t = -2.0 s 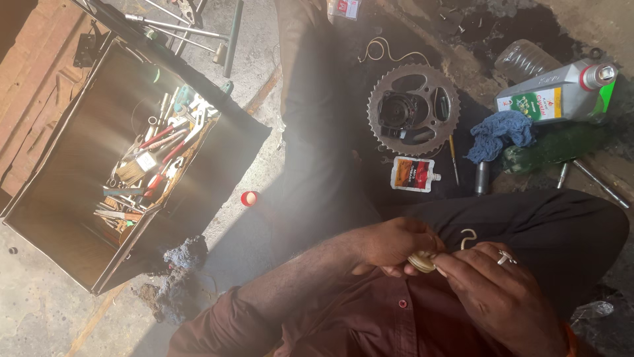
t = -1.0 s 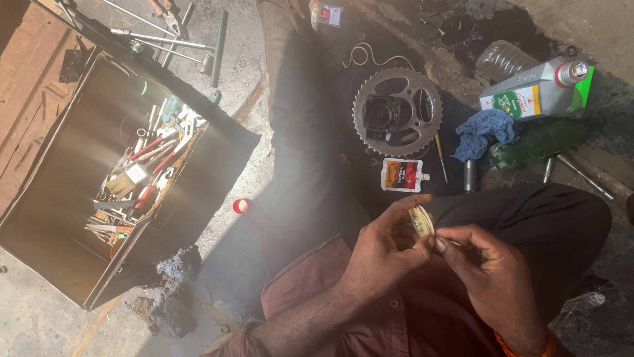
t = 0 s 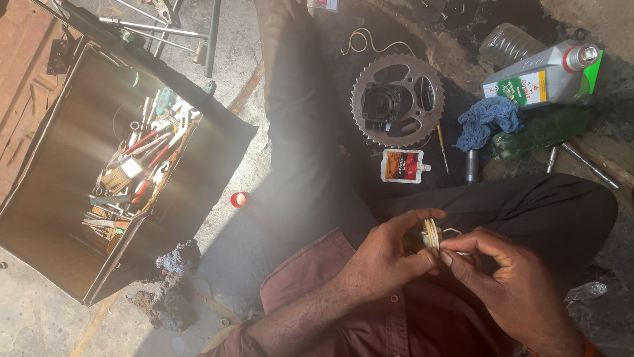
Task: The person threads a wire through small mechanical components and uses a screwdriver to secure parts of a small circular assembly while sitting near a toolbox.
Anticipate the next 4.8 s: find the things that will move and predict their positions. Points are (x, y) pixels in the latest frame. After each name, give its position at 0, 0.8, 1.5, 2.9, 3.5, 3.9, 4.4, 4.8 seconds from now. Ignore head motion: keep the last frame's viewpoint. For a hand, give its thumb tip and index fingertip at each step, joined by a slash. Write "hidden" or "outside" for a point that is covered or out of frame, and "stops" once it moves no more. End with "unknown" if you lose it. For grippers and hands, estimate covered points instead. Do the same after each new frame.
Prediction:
cream plastic pulley with white cord: (431, 236) (433, 246) (422, 241) (502, 202) (492, 203) (482, 202) (455, 189) (477, 203)
black plastic housing: (380, 103) (380, 103) (380, 103) (387, 106) (392, 154) (403, 169) (420, 179) (416, 180)
left hand: (434, 251)/(438, 213) (421, 239)/(448, 225) (420, 228)/(444, 224) (387, 145)/(384, 79) (391, 143)/(396, 137) (381, 140)/(413, 141) (404, 165)/(430, 150) (430, 176)/(443, 163)
right hand: (447, 261)/(443, 246) (452, 260)/(445, 241) (434, 261)/(434, 232) (529, 211)/(484, 197) (516, 206)/(476, 195) (509, 202)/(463, 196) (474, 194)/(454, 190) (507, 189)/(461, 200)

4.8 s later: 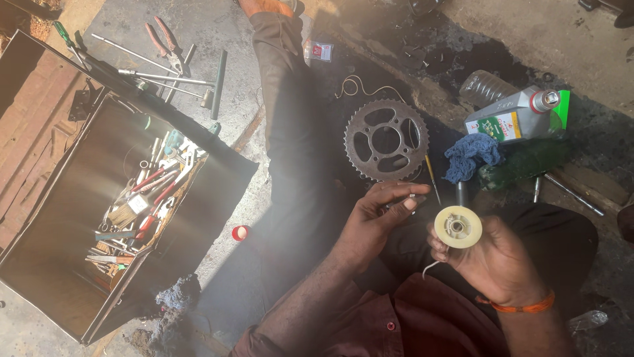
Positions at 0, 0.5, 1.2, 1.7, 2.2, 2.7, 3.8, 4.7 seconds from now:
cream plastic pulley with white cord: (458, 227) (450, 235) (445, 239) (439, 237) stops
black plastic housing: (401, 206) (407, 226) (406, 233) (402, 227) stops
left hand: (413, 202)/(424, 191) (432, 236)/(430, 220) (431, 238)/(424, 224) (422, 243)/(418, 227) (419, 241)/(418, 225) (420, 239)/(417, 225) (423, 242)/(421, 225) (422, 241)/(418, 230)
right hand: (482, 214)/(444, 225) (460, 216)/(428, 226) (459, 222)/(429, 235) (447, 219)/(419, 240) (448, 220)/(427, 237) (446, 222)/(427, 237) (452, 222)/(428, 240) (453, 222)/(427, 244)

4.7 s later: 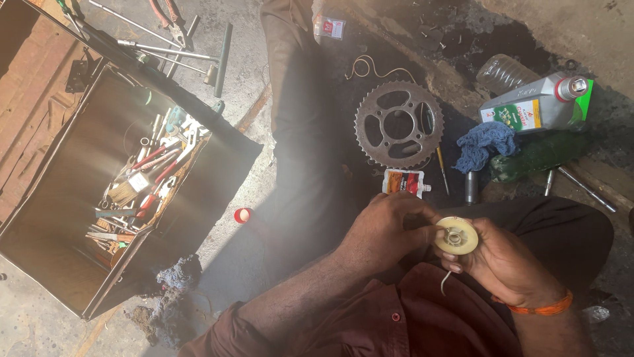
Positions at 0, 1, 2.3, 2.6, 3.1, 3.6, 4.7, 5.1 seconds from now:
cream plastic pulley with white cord: (456, 236) (453, 234) (430, 208) (429, 207) (431, 216) hidden hidden (421, 215)
black plastic housing: (416, 222) (416, 219) (411, 207) (417, 204) (427, 194) (429, 194) (436, 196) (428, 196)
left hand: (438, 236)/(434, 224) (438, 234)/(434, 225) (397, 184)/(418, 187) (410, 186)/(424, 182) (428, 202)/(425, 169) (420, 201)/(429, 170) (433, 207)/(436, 175) (414, 190)/(426, 180)
right hand: (470, 215)/(442, 237) (464, 216)/(440, 234) (440, 216)/(445, 204) (431, 220)/(441, 205) (447, 210)/(425, 217) (439, 211)/(418, 217) (442, 208)/(427, 217) (430, 222)/(429, 201)

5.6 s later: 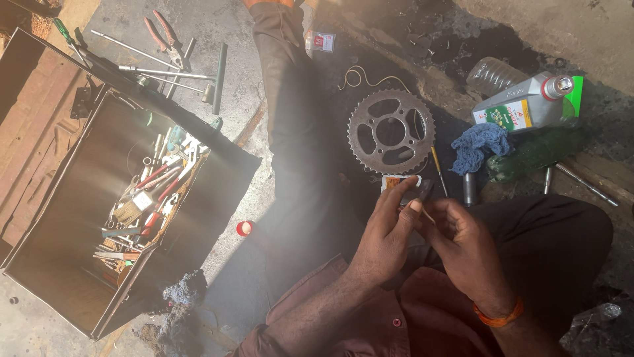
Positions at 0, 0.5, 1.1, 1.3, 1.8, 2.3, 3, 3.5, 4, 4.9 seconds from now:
cream plastic pulley with white cord: hidden hidden (415, 216) (416, 217) (413, 220) hidden hidden (443, 216) (454, 224) (378, 184)
black plastic housing: (418, 196) (420, 206) (413, 204) (418, 205) (413, 209) (425, 204) (420, 202) (393, 183) (382, 144) (382, 143)
left hand: (413, 204)/(412, 182) (407, 198)/(413, 194) (397, 195)/(417, 188) (399, 196)/(416, 189) (403, 198)/(417, 189) (412, 208)/(423, 187) (415, 203)/(418, 188) (380, 165)/(384, 171) (386, 133)/(363, 114) (369, 179)/(376, 178)
right hand: (419, 220)/(418, 215) (429, 233)/(421, 212) (419, 235)/(429, 213) (415, 234)/(427, 214) (416, 237)/(426, 217) (431, 213)/(414, 235) (421, 224)/(426, 225) (459, 223)/(448, 212) (464, 243)/(460, 216) (523, 241)/(507, 240)

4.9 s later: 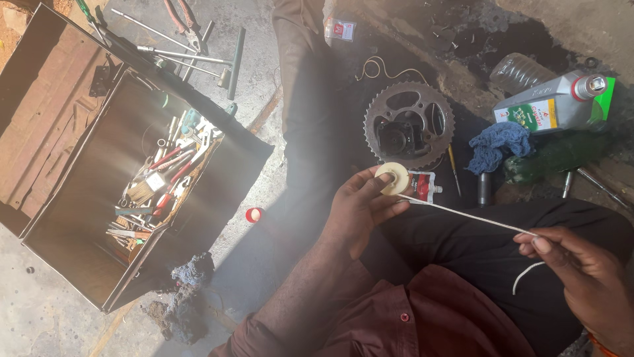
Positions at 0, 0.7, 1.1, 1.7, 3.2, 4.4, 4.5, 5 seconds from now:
cream plastic pulley with white cord: (392, 178) (434, 199) (421, 200) (417, 201) (463, 240) (456, 240) (453, 236) (456, 231)
left hand: (384, 173)/(391, 172) (427, 205)/(420, 196) (414, 194)/(418, 197) (413, 193)/(414, 192) (445, 249)/(448, 222) (448, 232)/(453, 206) (451, 234)/(450, 198) (449, 214)/(445, 193)
right hand: (541, 243)/(524, 242) (433, 225)/(438, 192) (460, 227)/(459, 214) (432, 228)/(436, 190) (472, 223)/(457, 218) (481, 245)/(478, 236) (481, 247)/(476, 224) (476, 246)/(478, 235)

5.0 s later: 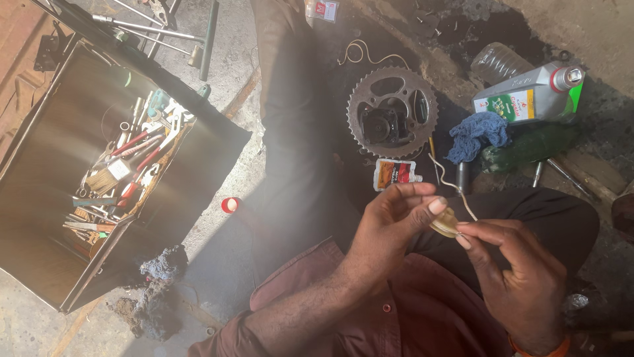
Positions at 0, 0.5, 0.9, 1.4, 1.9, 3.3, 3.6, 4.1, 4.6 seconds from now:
cream plastic pulley with white cord: (445, 221) (447, 216) (450, 225) (451, 231) (449, 248) (445, 256) (440, 256) (460, 229) (504, 236)
left hand: (439, 205)/(432, 182) (446, 235)/(447, 188) (449, 252)/(458, 198) (451, 252)/(461, 205) (446, 243)/(467, 231) (440, 235)/(463, 254) (430, 229)/(453, 262) (426, 195)/(445, 231) (313, 136)/(288, 123)
right hand: (464, 237)/(467, 225) (468, 245)/(463, 233) (464, 254)/(463, 248) (462, 262)/(458, 241) (465, 268)/(462, 250) (458, 267)/(455, 245) (449, 286)/(456, 237) (476, 241)/(473, 221) (514, 237)/(489, 227)

